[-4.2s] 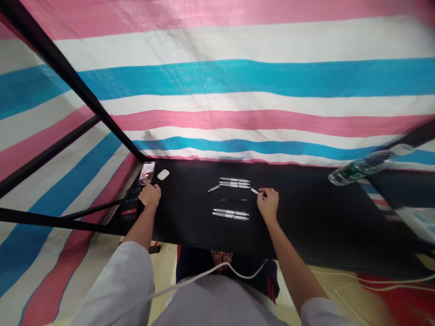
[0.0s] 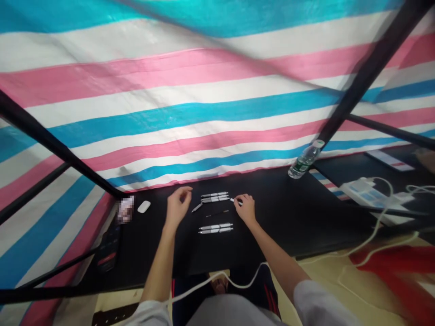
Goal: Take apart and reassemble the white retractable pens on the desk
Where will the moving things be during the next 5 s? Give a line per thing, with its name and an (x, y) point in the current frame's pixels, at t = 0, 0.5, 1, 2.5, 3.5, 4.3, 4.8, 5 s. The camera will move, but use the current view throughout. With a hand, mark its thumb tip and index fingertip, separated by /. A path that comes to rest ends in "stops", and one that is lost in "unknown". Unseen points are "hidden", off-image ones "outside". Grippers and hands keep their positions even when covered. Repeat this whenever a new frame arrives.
grey pen grip section: (197, 207) (196, 202) (190, 198) (191, 200) (188, 203) (190, 204) stops
white pen barrel: (235, 201) (237, 198) (239, 191) (237, 192) (237, 194) stops
left hand: (192, 195)/(191, 192) (197, 202)/(199, 202) (192, 196)/(191, 189) (194, 196)/(191, 193) (191, 202)/(193, 196) (191, 204)/(193, 196) (194, 203)/(194, 197) (195, 202)/(195, 197)
right hand: (236, 199)/(235, 200) (237, 197)/(236, 199) (239, 187)/(235, 187) (236, 190)/(234, 188) (238, 196)/(236, 191) stops

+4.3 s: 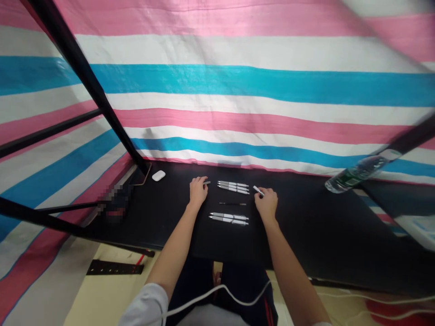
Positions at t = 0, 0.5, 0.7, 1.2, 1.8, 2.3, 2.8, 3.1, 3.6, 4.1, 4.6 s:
grey pen grip section: (206, 183) (208, 184) (209, 185) (207, 185) (204, 185) (204, 185) (204, 185) (204, 185) (204, 185) (207, 185) (221, 181)
thin black ink refill: (232, 204) (232, 204) (232, 204) (232, 204) (233, 191) (236, 184) (235, 184) (236, 184) (235, 186) (245, 179) (240, 182)
left hand: (205, 185)/(209, 178) (208, 185)/(210, 179) (209, 184)/(211, 179) (217, 186)/(219, 186) (224, 193)/(224, 195) (226, 184)/(225, 183) (223, 181)/(223, 182) (225, 181)/(225, 183) (228, 184)/(228, 184) (206, 185)/(205, 184) (222, 180)/(221, 179)
right hand: (259, 194)/(256, 189) (257, 194)/(256, 189) (259, 192)/(258, 187) (241, 200)/(240, 200) (241, 195)/(241, 197) (252, 186)/(250, 184) (253, 185)/(252, 184) (251, 185)/(249, 185) (247, 186)/(245, 186) (259, 183)/(257, 182) (258, 183)/(256, 183)

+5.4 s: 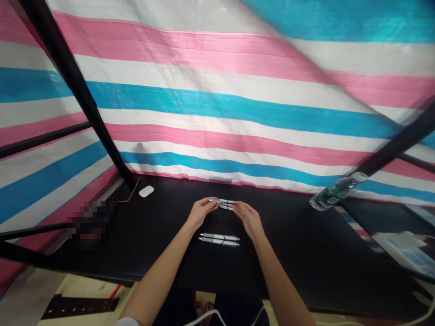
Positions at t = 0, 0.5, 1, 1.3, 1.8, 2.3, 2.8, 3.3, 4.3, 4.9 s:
white pen barrel: hidden (248, 208) (252, 202) (251, 198) (242, 201) (239, 202) (235, 203) stops
right hand: (240, 204)/(237, 203) (250, 203)/(250, 198) (251, 205)/(253, 207) (254, 202)/(254, 201) (248, 202)/(247, 201) (244, 203)/(242, 201) (241, 204)/(239, 203) (238, 206)/(234, 204) (241, 204)/(237, 203) (241, 204)/(237, 203)

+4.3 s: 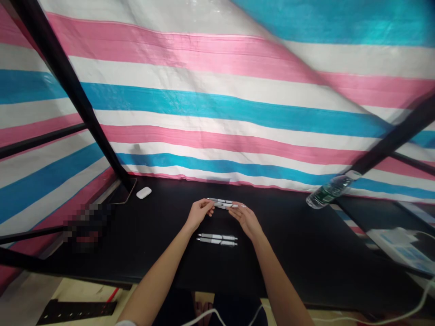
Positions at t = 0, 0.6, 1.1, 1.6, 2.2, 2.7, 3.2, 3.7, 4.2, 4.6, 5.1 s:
grey pen grip section: (217, 204) (218, 203) (218, 204) (218, 204) (218, 204) (221, 205) (242, 219) (239, 215) stops
white pen barrel: (231, 206) (231, 205) (231, 205) (231, 206) (231, 206) (235, 205) (256, 209) (256, 210) (255, 210) (253, 210) (251, 210)
right hand: (238, 204)/(234, 203) (239, 204)/(235, 203) (239, 204)/(235, 203) (239, 204)/(235, 203) (239, 204)/(234, 203) (240, 203)/(235, 201) (259, 199)/(258, 202) (272, 202)/(265, 213) stops

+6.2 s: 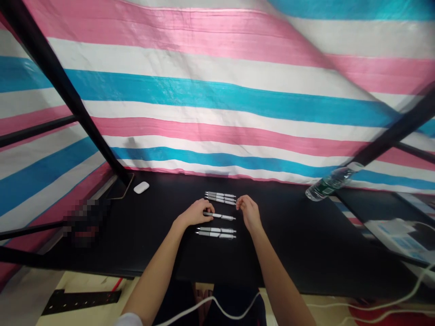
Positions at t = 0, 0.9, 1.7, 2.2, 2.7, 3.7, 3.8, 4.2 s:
grey pen grip section: (212, 215) (214, 218) (215, 224) (216, 224) (206, 224) stops
left hand: (213, 217)/(215, 214) (218, 219)/(220, 220) (220, 225)/(220, 225) (223, 223)/(222, 225) (212, 201)/(214, 191) (208, 197)/(211, 196) stops
right hand: (241, 196)/(241, 201) (241, 197)/(239, 202) (245, 195)/(243, 200) (247, 195)/(244, 200) (228, 201)/(226, 192) (233, 195)/(230, 197) stops

